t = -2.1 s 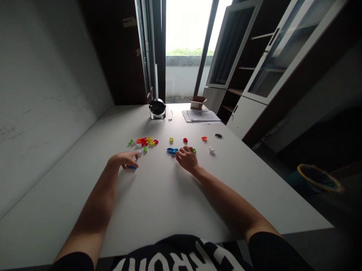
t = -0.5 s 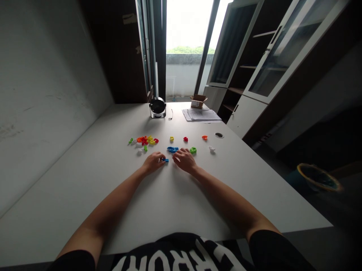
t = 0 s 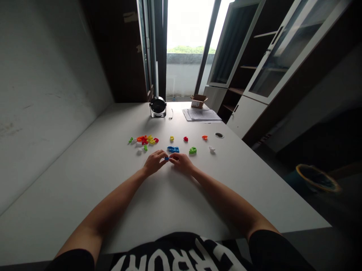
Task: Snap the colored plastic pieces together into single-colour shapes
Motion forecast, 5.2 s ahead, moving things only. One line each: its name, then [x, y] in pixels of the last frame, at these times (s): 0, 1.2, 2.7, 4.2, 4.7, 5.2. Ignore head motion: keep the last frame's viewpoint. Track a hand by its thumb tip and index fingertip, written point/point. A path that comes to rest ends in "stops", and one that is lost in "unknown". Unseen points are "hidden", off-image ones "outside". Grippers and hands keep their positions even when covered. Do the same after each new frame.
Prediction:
small blue plastic piece: [167, 159] [169, 157] [175, 151] hidden hidden hidden
left hand: [168, 160]/[168, 159] [167, 159]/[169, 157] [172, 147]/[172, 146] stops
right hand: [169, 159]/[170, 159] [171, 159]/[172, 157] [182, 150]/[183, 152] stops

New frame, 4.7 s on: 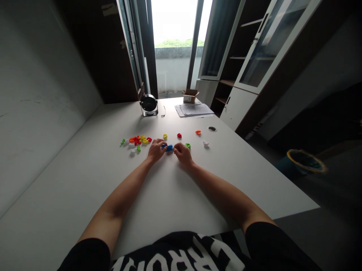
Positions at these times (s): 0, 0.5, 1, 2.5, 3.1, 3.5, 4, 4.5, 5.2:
red plastic pieces: [137, 142] [137, 142] [137, 142] [137, 142] hidden hidden hidden [157, 142] [169, 147]
left hand: [167, 147]/[168, 146] [166, 147]/[167, 146] [166, 147]/[167, 146] [161, 145]/[163, 144] [143, 145]/[143, 142] [141, 145]/[143, 142] [143, 146]/[143, 143] [156, 144]/[157, 140] [169, 149]/[169, 150]

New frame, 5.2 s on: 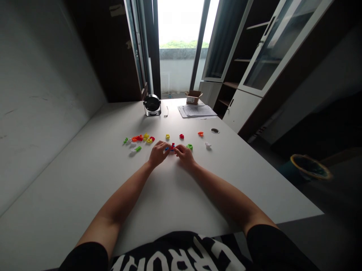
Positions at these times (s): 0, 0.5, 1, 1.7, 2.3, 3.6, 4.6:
red plastic pieces: [172, 148] [173, 150] [174, 149] [173, 147] [171, 147] [172, 147] [183, 137]
left hand: [172, 149]/[172, 150] [172, 149]/[170, 150] [170, 145]/[171, 151] [171, 147]/[171, 145] [170, 146]/[170, 145] [167, 146]/[169, 143] [166, 148]/[168, 148]
right hand: [174, 149]/[175, 151] [173, 152]/[176, 152] [175, 150]/[175, 151] [175, 149]/[175, 146] [174, 150]/[174, 145] [175, 149]/[173, 143] [187, 136]/[187, 136]

